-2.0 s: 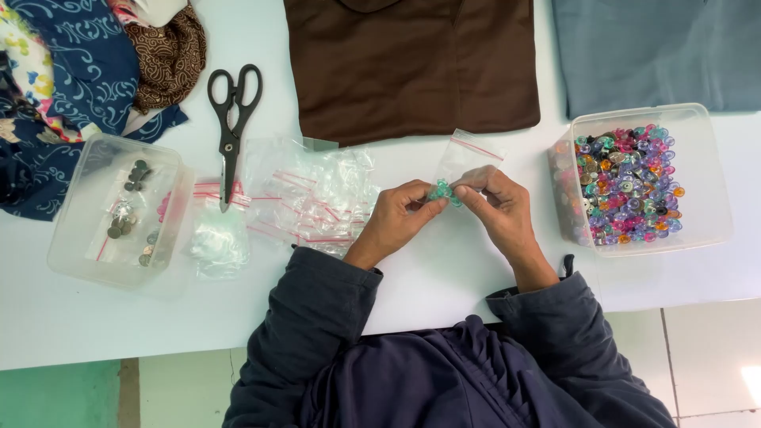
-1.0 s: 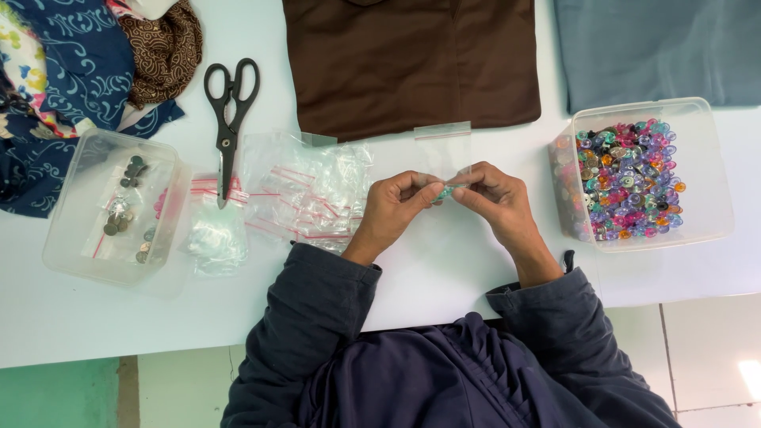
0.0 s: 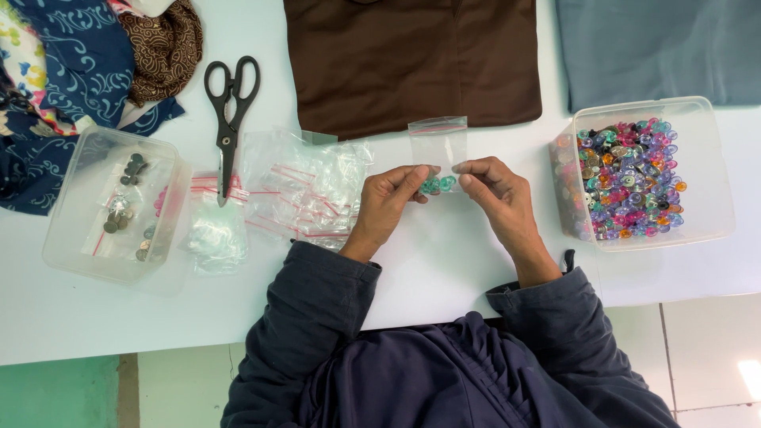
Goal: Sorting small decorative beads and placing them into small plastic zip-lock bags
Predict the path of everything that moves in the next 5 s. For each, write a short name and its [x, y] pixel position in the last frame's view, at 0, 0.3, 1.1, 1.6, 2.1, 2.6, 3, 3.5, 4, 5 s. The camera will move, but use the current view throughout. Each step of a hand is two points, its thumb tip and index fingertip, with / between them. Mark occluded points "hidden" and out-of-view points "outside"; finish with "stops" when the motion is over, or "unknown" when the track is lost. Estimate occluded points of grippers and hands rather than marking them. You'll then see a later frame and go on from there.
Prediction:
small zip-lock bag of teal beads: [439, 158] [449, 169] [440, 180] [446, 177] [445, 165] [439, 159] [433, 156] [458, 175] [467, 179] [470, 176]
left hand: [425, 169]/[437, 169] [433, 175]/[444, 173] [450, 198]/[445, 199] [453, 192]/[451, 185] [444, 183]/[449, 180] [436, 176]/[443, 174] [429, 170]/[436, 169] [448, 188]/[452, 187] [450, 189]/[455, 187] [456, 194]/[453, 184]
right hand: [460, 175]/[457, 174] [455, 177]/[455, 184] [453, 180]/[450, 183] [460, 175]/[455, 179] [453, 177]/[452, 176] [451, 180]/[452, 171] [461, 172]/[457, 170] [449, 185]/[449, 172] [454, 178]/[455, 181] [457, 177]/[460, 180]

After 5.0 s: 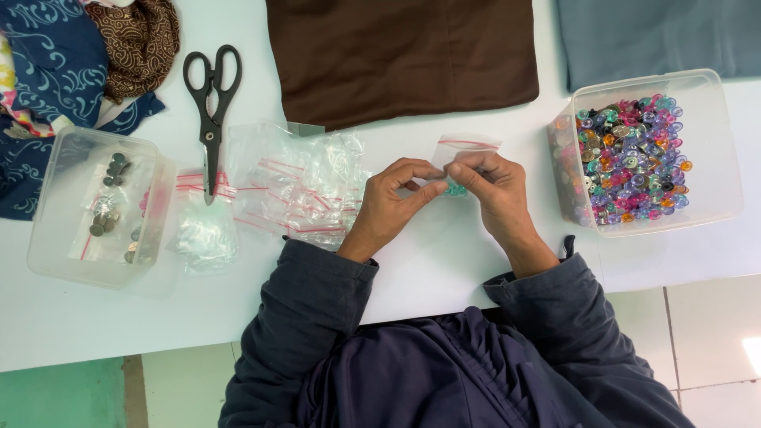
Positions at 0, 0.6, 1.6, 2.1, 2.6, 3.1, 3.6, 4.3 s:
small zip-lock bag of teal beads: [460, 165] [440, 163] [438, 156] [446, 166] [440, 180] [439, 176] [428, 166] [428, 158]
left hand: [446, 185]/[443, 174] [432, 175]/[429, 171] [434, 176]/[433, 173] [440, 190]/[436, 184] [449, 193]/[448, 191] [444, 188]/[444, 188] [439, 182]/[439, 179] [423, 167]/[421, 162]
right hand: [447, 167]/[450, 170] [437, 171]/[440, 169] [447, 167]/[449, 162] [439, 173]/[441, 174] [456, 167]/[455, 166] [469, 158]/[463, 162] [446, 172]/[447, 163] [449, 168]/[450, 168]

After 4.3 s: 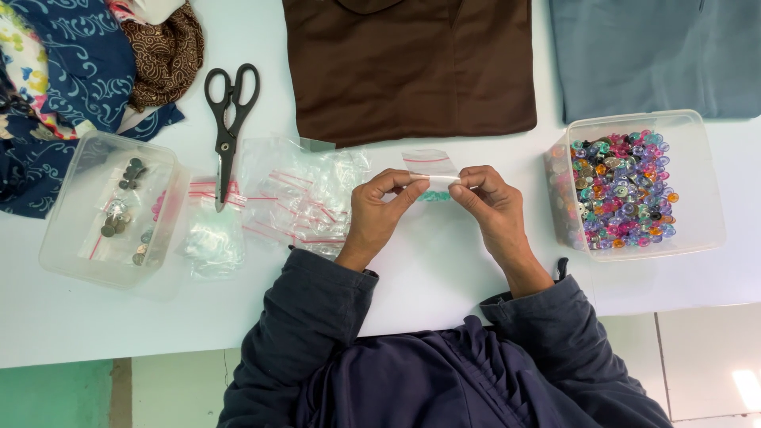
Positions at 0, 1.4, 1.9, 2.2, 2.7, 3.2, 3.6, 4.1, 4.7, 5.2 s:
small zip-lock bag of teal beads: [433, 177] [444, 196] [443, 195] [443, 196] [449, 194] [445, 198] [445, 200] [444, 195] [447, 189] [446, 189]
left hand: [428, 185]/[426, 180] [443, 198]/[440, 196] [446, 199]/[441, 199] [447, 199]/[442, 198] [441, 195]/[442, 188] [438, 194]/[439, 187] [437, 194]/[436, 184] [435, 192]/[432, 183] [433, 190]/[433, 180] [430, 187]/[429, 181]
right hand: [452, 188]/[453, 187] [457, 188]/[459, 186] [457, 189]/[459, 182] [458, 190]/[459, 183] [444, 200]/[450, 192] [453, 192]/[455, 186] [451, 192]/[451, 189] [471, 182]/[468, 179] stops

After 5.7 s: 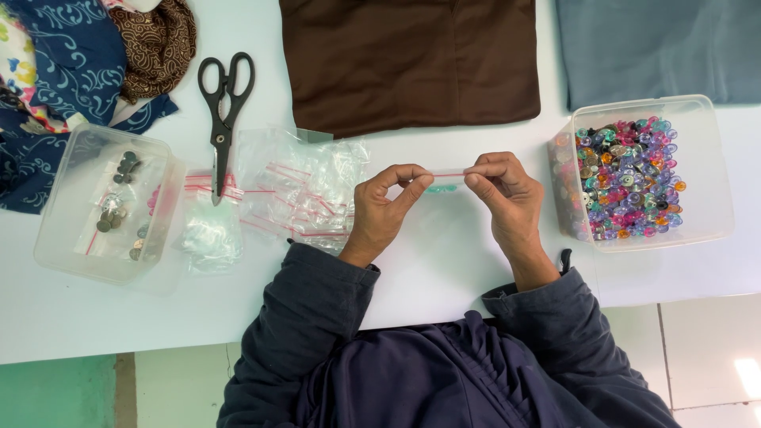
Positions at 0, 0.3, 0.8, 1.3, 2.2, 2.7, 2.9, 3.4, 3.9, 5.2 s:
small zip-lock bag of teal beads: [446, 182] [447, 182] [449, 186] [446, 195] [449, 193] [446, 190] [444, 194] [449, 193] [445, 186] [435, 215]
left hand: [427, 178]/[427, 175] [430, 179]/[430, 176] [433, 184]/[432, 179] [443, 193]/[442, 189] [443, 193]/[442, 190] [433, 182]/[433, 181] [428, 179]/[429, 176] [437, 184]/[436, 183] [421, 173]/[421, 173] [436, 220]/[429, 212]
right hand: [467, 174]/[469, 170] [469, 173]/[469, 170] [466, 180]/[466, 168] [459, 184]/[451, 186] [459, 183]/[447, 185] [437, 197]/[438, 189] [430, 205]/[432, 201] [421, 211]/[424, 209] [443, 195]/[446, 196] [437, 192]/[437, 188]

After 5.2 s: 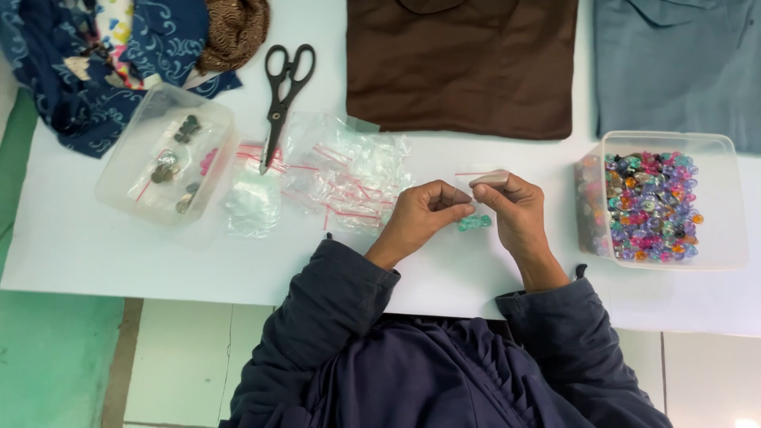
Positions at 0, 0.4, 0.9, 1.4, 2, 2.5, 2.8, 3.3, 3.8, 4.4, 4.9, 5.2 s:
small zip-lock bag of teal beads: [478, 201] [408, 214] [254, 234] [152, 198] [158, 175] [167, 183] [169, 184] [171, 183] [150, 190] [150, 190] hidden hidden
left hand: [474, 210]/[467, 203] [395, 243]/[394, 237] [223, 274]/[236, 261] [105, 238]/[120, 228] [116, 191]/[112, 188] [133, 197]/[140, 191] [128, 194]/[140, 188] [131, 191]/[143, 188] [178, 176]/[186, 163] [562, 203]/[563, 203] [650, 193]/[638, 199] [655, 220]/[665, 169]
right hand: [476, 186]/[476, 184] [395, 203]/[394, 198] [214, 229]/[213, 221] [102, 181]/[98, 179] [151, 174]/[135, 176] [170, 192]/[161, 200] [175, 183]/[164, 205] [177, 179]/[166, 203] [228, 151]/[206, 166] [678, 208]/[655, 186] [726, 251]/[751, 189] [696, 238]/[725, 180]

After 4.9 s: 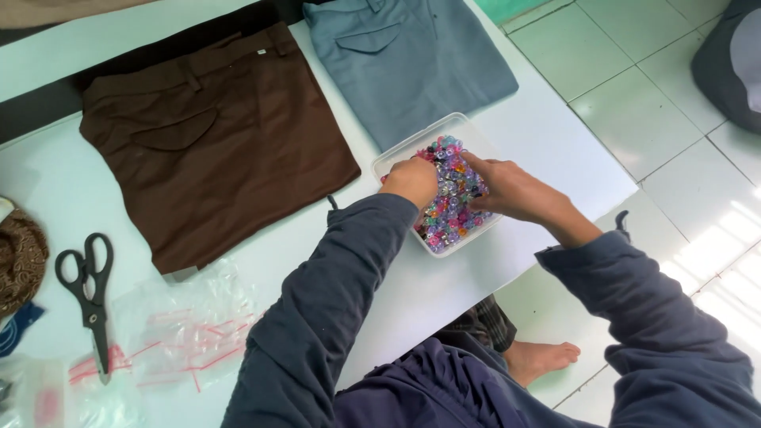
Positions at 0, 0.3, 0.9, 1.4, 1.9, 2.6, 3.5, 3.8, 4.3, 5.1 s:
handful of multicolored beads: hidden hidden hidden [453, 193] [457, 183] [457, 183] [458, 182] [461, 178] hidden hidden
left hand: [423, 185]/[418, 194] [433, 206]/[418, 163] [443, 208]/[449, 179] [439, 209]/[432, 163] [456, 215]/[441, 163] [457, 201]/[456, 167] [446, 185]/[458, 166] [452, 173]/[457, 167] [441, 153]/[443, 152] [453, 150]/[449, 164]
right hand: [475, 208]/[462, 155] [460, 206]/[452, 152] [470, 203]/[457, 182] [479, 221]/[455, 169] [464, 207]/[451, 156] [467, 205]/[456, 165] [470, 197]/[459, 163] [471, 190]/[460, 162] [484, 177]/[459, 148] [487, 194]/[453, 172]

